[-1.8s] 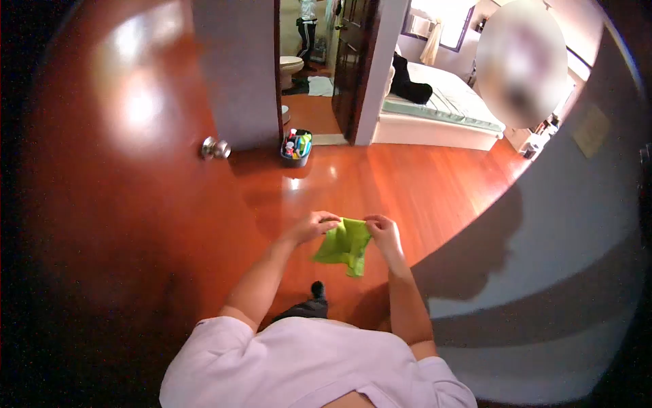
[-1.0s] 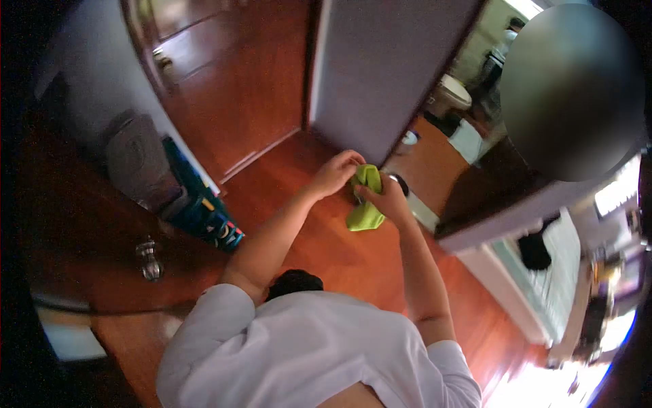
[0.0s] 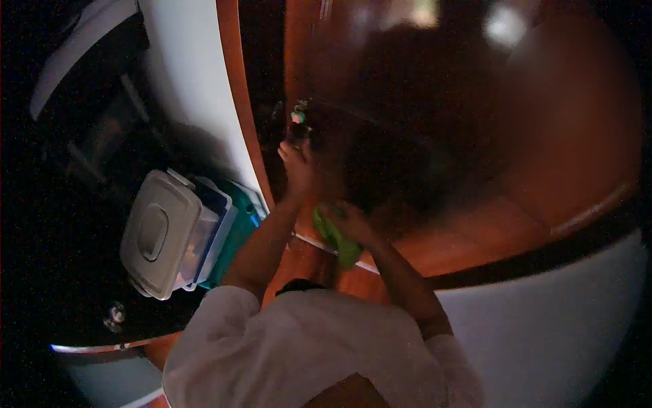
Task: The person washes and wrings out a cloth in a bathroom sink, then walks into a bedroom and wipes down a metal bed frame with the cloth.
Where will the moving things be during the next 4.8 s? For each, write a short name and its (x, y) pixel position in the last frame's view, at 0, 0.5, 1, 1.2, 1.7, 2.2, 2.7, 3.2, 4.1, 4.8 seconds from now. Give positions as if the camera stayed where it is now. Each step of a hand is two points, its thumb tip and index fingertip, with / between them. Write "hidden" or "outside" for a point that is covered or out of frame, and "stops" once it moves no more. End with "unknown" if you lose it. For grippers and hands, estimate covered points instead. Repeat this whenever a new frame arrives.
green cloth: (337, 239) (334, 191) (341, 182) (341, 173) (333, 150) (336, 138) (330, 128) (333, 110) (388, 215) (289, 355)
dark wooden panelled door with a round knob: (428, 122) (420, 97) (421, 113) (424, 117) (435, 116) (422, 129) (400, 127) (420, 109) stops
left hand: (307, 137)/(291, 136) (337, 106)/(326, 102) (340, 104)/(333, 105) (336, 106)/(331, 108) (339, 126)/(339, 128) (343, 107)/(332, 109) (342, 109)/(336, 109) (347, 96)/(346, 102) (393, 212)/(401, 217) (291, 363)/(293, 365)
right hand: (326, 210)/(332, 202) (328, 170)/(329, 174) (339, 160)/(339, 160) (345, 155)/(345, 150) (357, 139)/(355, 132) (420, 210)/(445, 208) (334, 143)/(342, 139) (342, 88)/(348, 82) (386, 223)/(387, 232) (280, 353)/(275, 355)

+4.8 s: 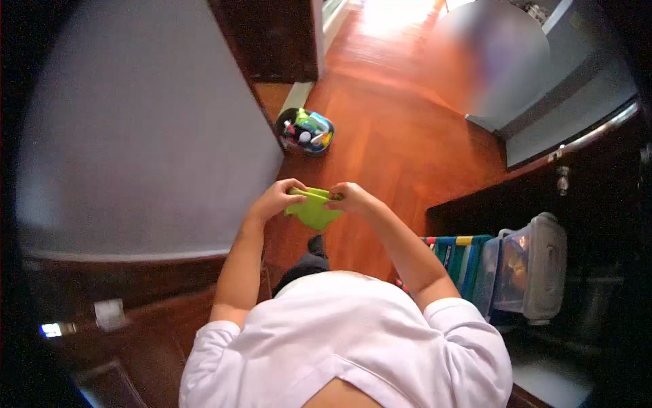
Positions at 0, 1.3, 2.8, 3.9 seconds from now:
green cloth: (314, 208) outside outside outside
left hand: (306, 198)/(304, 194) outside outside outside
right hand: (326, 206)/(333, 199) outside outside outside

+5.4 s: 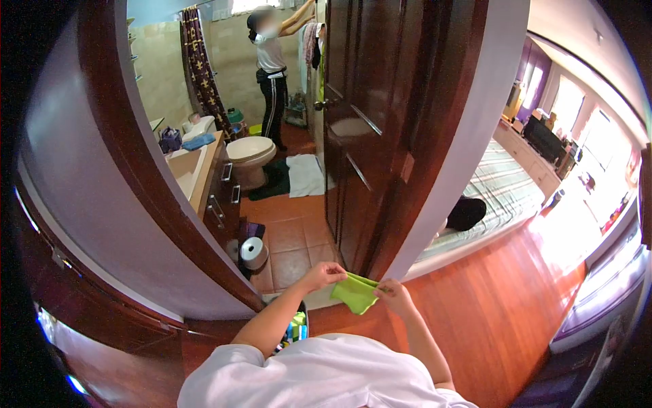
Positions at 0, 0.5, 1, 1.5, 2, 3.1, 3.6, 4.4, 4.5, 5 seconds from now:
green cloth: (356, 293) (354, 293) (356, 296) (351, 295) (373, 290) (352, 297) (194, 372) hidden hidden hidden
left hand: (346, 277)/(345, 277) (344, 279)/(344, 279) (345, 282)/(350, 269) (345, 271)/(352, 257) (303, 7)/outside unknown
right hand: (375, 292)/(378, 289) (373, 294)/(376, 291) (372, 291)/(375, 289) (371, 284)/(374, 280) (385, 279)/(388, 277) (349, 297)/(352, 292) (193, 371)/(193, 365) unknown

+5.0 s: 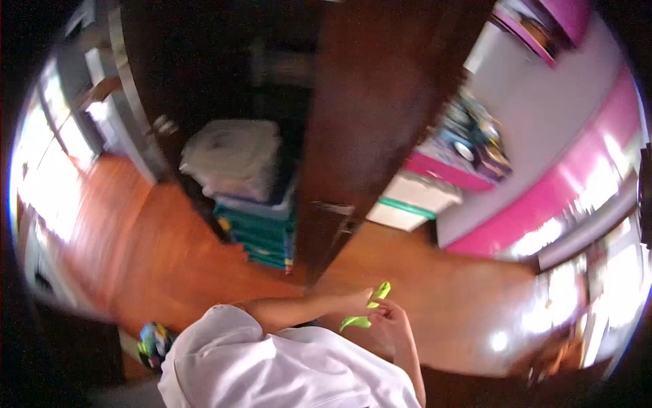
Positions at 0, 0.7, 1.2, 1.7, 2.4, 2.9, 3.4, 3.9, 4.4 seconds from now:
green cloth: (371, 305) (153, 305) (112, 260) (60, 215) (105, 324) (469, 407) (487, 294) (538, 284) (561, 278)
left hand: (381, 314)/(369, 296) (155, 310)/(160, 301) unknown
right hand: (371, 315)/(373, 301) (152, 296)/(145, 287) (110, 255)/(105, 246) (50, 249)/(41, 267) unknown

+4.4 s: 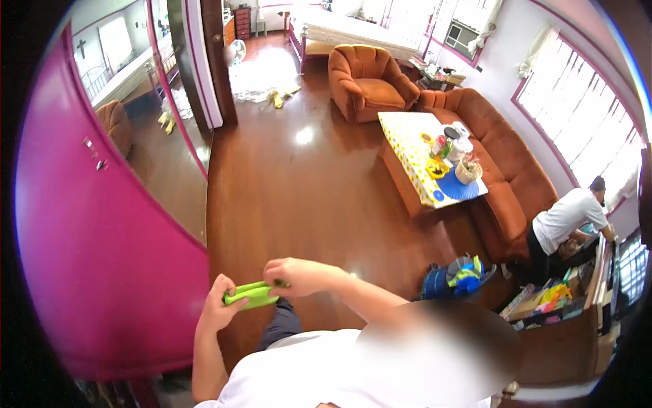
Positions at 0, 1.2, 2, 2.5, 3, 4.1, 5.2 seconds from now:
green cloth: (253, 296) (286, 49) (309, 33) (300, 23) (295, 18) (283, 20) (292, 25)
left hand: (246, 300)/(232, 293) (278, 54)/(280, 52) (289, 33)/(290, 34) (271, 25)/(272, 26) (277, 18)/(279, 19) (272, 14)/(273, 15) (292, 21)/(292, 21)
right hand: (276, 295)/(278, 287) (294, 46)/(293, 44) (311, 30)/(309, 32) (303, 22)/(302, 21) (296, 17)/(294, 18) (284, 19)/(283, 20) (292, 26)/(293, 25)

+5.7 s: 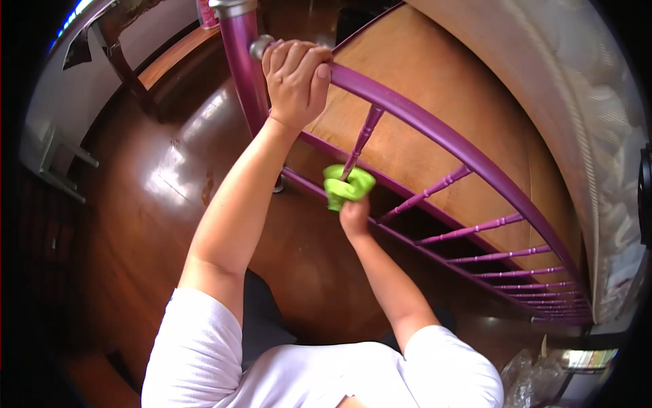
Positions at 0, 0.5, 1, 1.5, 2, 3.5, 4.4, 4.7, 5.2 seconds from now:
green cloth: (346, 186) (338, 70) (498, 195) (485, 265) (393, 201) (315, 187) (388, 251) (382, 236) (396, 240)
left hand: (328, 63)/(328, 58) (294, 59)/(318, 40) (343, 83)/(352, 48) (380, 82)/(373, 57) (376, 128)/(376, 123) (291, 177)/(299, 174) (355, 199)/(360, 193) (414, 213)/(413, 206) (413, 208)/(408, 206)
right hand: (348, 193)/(348, 181) (338, 96)/(351, 68) (514, 201)/(526, 183) (480, 260)/(495, 253) (396, 203)/(403, 194) (305, 192)/(316, 176) (386, 255)/(390, 246) (392, 231)/(396, 224) (405, 248)/(407, 243)

